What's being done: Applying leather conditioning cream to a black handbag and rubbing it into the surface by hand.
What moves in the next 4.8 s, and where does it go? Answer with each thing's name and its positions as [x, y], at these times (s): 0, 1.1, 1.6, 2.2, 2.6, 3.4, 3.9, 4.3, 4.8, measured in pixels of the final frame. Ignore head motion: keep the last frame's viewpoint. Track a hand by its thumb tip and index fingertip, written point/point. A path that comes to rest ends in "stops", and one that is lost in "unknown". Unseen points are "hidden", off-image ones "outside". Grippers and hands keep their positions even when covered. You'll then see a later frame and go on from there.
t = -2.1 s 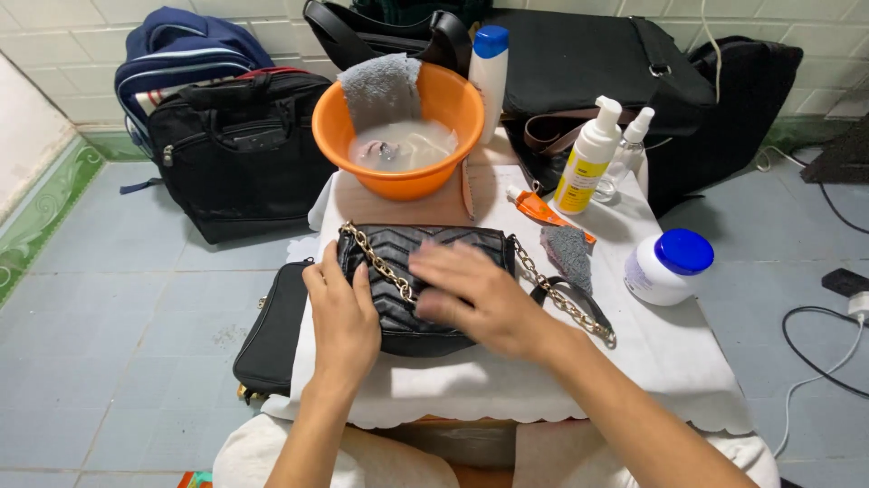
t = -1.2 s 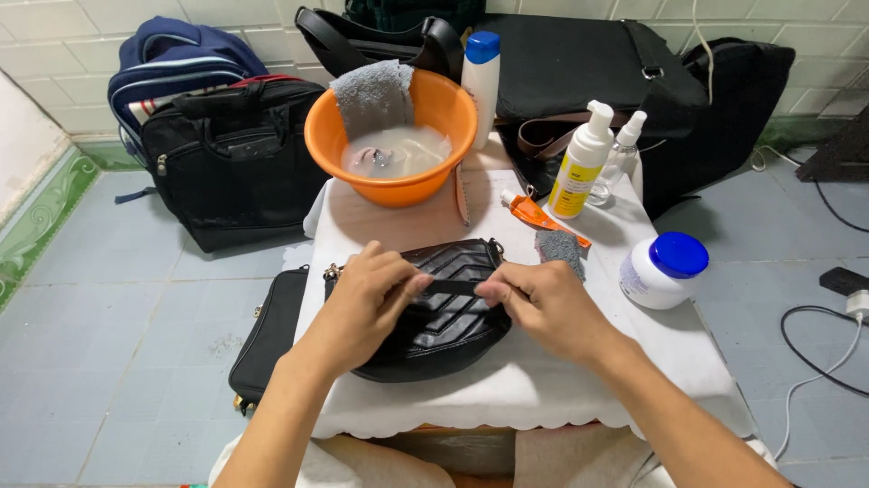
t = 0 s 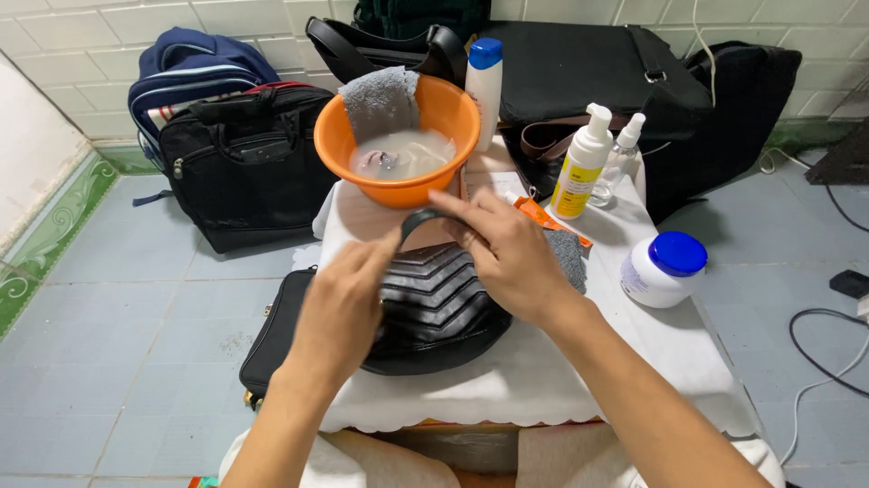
left hand: [372, 267]/[402, 223] [422, 352]/[388, 291] [456, 388]/[430, 318] [426, 327]/[422, 296] [401, 301]/[394, 262] [394, 298]/[387, 256] [428, 346]/[420, 288] [429, 408]/[432, 350] [473, 399]/[436, 303]
right hand: [448, 227]/[424, 200] [479, 345]/[475, 313] [473, 340]/[464, 331] [463, 319]/[473, 290] [405, 312]/[404, 269] [417, 418]/[424, 336] [425, 319]/[453, 255] [433, 329]/[433, 275] [464, 392]/[440, 367]

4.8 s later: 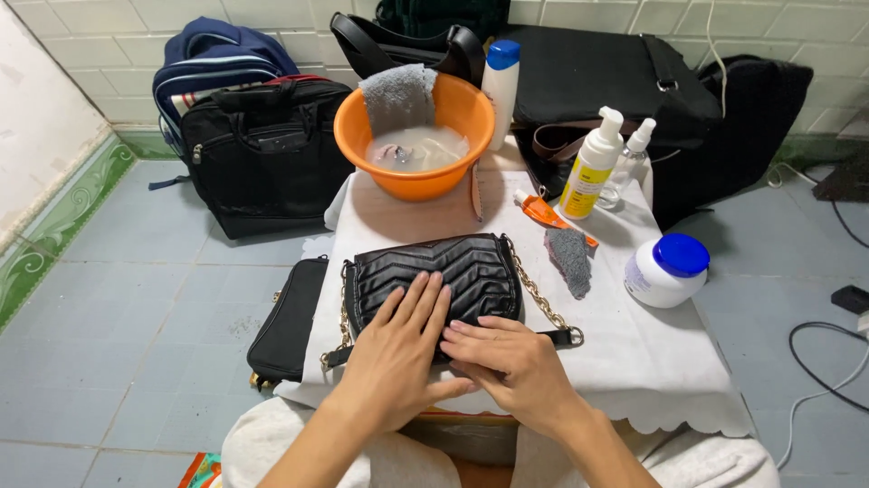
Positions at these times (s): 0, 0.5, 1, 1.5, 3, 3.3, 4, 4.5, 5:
black quilted leather handbag with gold chain strap: [434, 296] [435, 296] [430, 291] [425, 290] [421, 259] [430, 251] [432, 253] [446, 303] [450, 324]
left hand: [472, 384]/[440, 289] [491, 396]/[462, 331] [426, 349]/[418, 290] [421, 326]/[419, 306] [377, 243]/[385, 219] [380, 249]/[373, 235] [391, 231]/[389, 207] [371, 352]/[410, 290] [493, 390]/[447, 303]
right hand: [463, 374]/[442, 349] [499, 332]/[501, 306] [465, 352]/[448, 308] [443, 321]/[445, 304] [474, 237]/[469, 221] [476, 208]/[479, 201] [475, 210]/[480, 213] [521, 326]/[471, 272] [433, 320]/[462, 258]

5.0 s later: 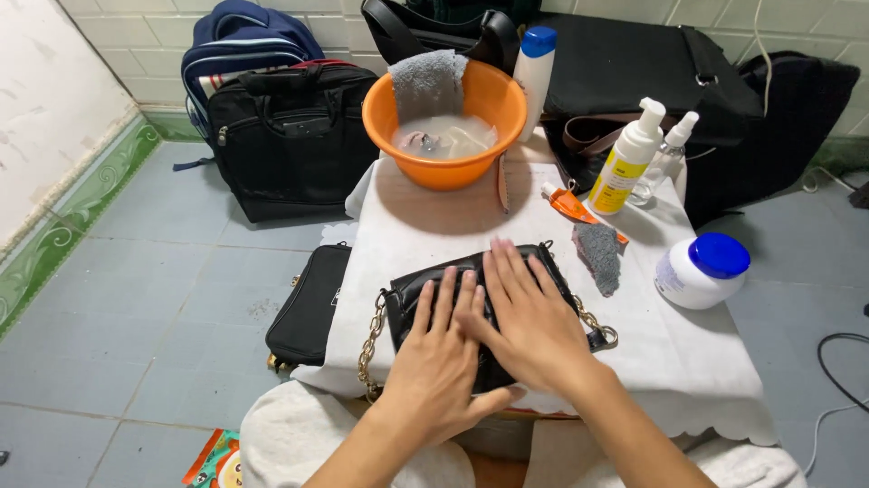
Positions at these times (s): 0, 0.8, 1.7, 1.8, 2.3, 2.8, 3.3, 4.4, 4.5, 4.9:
black quilted leather handbag with gold chain strap: [478, 320] [474, 322] [486, 313] [485, 315] [479, 308] [477, 313] [478, 314] [487, 316] [495, 305] [489, 278]
left hand: [519, 389]/[476, 298] [498, 408]/[459, 293] [522, 390]/[489, 279] [518, 394]/[490, 297] [479, 394]/[441, 287] [493, 402]/[440, 275] [482, 404]/[440, 276] [467, 396]/[486, 304] [471, 363]/[488, 299] [439, 249]/[437, 279]
right hand: [461, 315]/[494, 254] [478, 293]/[517, 239] [485, 324]/[513, 262] [477, 296]/[501, 247] [460, 321]/[456, 268] [478, 315]/[510, 255] [498, 334]/[512, 277] [579, 380]/[569, 343] [608, 339]/[618, 300] [522, 255]/[576, 187]

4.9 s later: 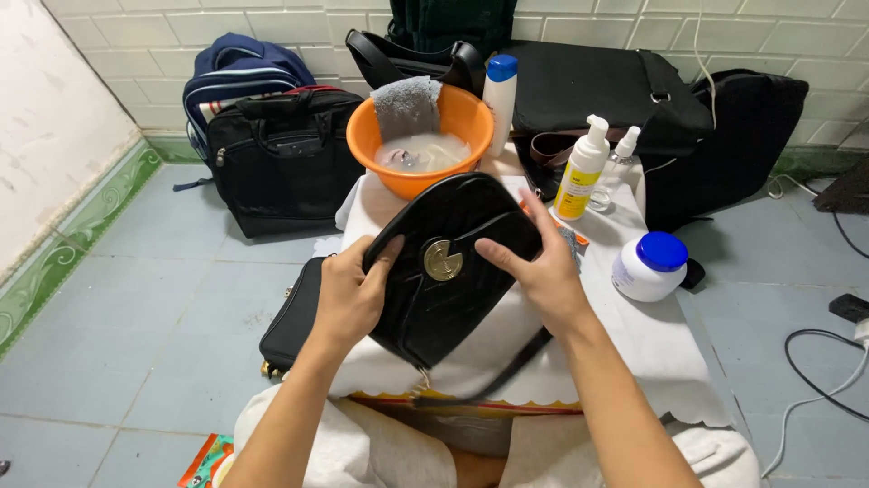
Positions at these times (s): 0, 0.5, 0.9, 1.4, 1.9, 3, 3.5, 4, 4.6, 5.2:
black quilted leather handbag with gold chain strap: [445, 268] [445, 275] [432, 298] [433, 294] [430, 298] [434, 296] [465, 315] stops
left hand: [399, 245]/[399, 272] [389, 244]/[380, 234] [427, 295]/[411, 264] [436, 307]/[406, 257] [453, 404]/[429, 335] [441, 351]/[434, 301] [461, 333]/[443, 281] [472, 315]/[468, 261] [457, 277]/[465, 256] [474, 314]/[483, 273]
right hand: [470, 245]/[521, 186] [511, 203]/[518, 253] [459, 250]/[468, 226] [435, 315]/[445, 253] [417, 260]/[447, 224] [460, 245]/[489, 283] [470, 331]/[513, 287] [494, 368]/[495, 317] [499, 347]/[549, 297] [460, 316]/[485, 261]

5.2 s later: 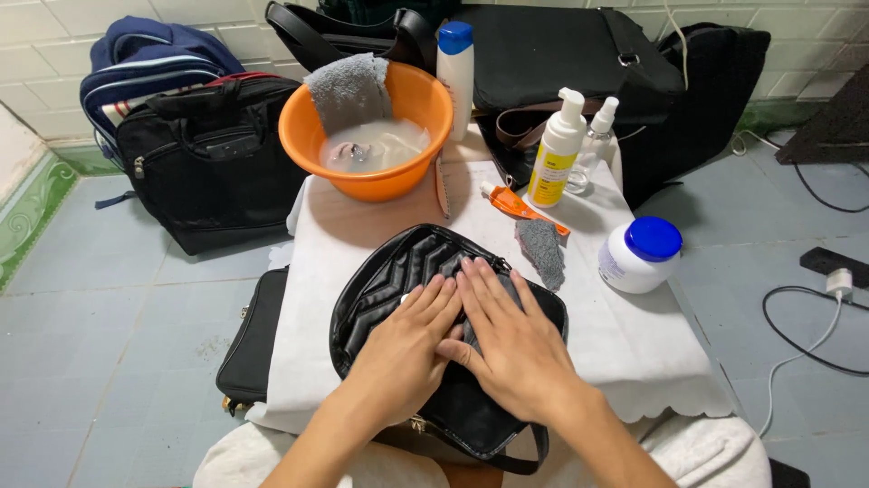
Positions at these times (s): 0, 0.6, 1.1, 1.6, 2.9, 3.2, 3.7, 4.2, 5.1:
left hand: [456, 337]/[462, 287] [436, 405]/[400, 333] [435, 400]/[356, 342] [430, 398]/[330, 298] [421, 375]/[361, 291] [428, 402]/[318, 292] [426, 392]/[345, 296] [424, 397]/[320, 296] [415, 402]/[331, 295]
right hand: [441, 342]/[462, 272] [399, 322]/[422, 263] [355, 315]/[393, 254] [381, 306]/[424, 249] [363, 379]/[335, 339] [386, 396]/[373, 340] [327, 315]/[360, 253] [409, 346]/[453, 274] [347, 347]/[386, 277]

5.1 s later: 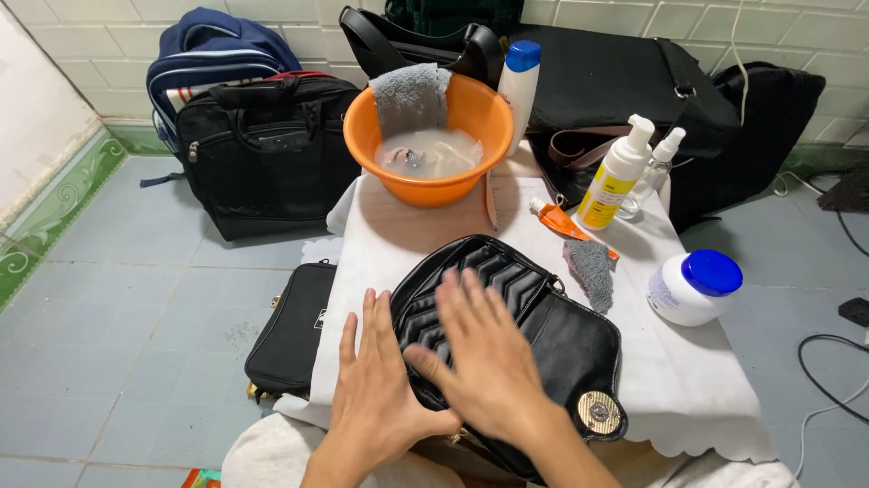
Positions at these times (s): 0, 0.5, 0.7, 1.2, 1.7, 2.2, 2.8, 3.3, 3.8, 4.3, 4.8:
right hand: [406, 351]/[440, 286] [451, 360]/[473, 297] [419, 427]/[433, 345] [438, 391]/[447, 330] [414, 337]/[447, 298] [447, 350]/[473, 301] [440, 373]/[462, 314] [453, 349]/[444, 308] [433, 363]/[460, 301] [440, 381]/[452, 314] [403, 385]/[417, 311]

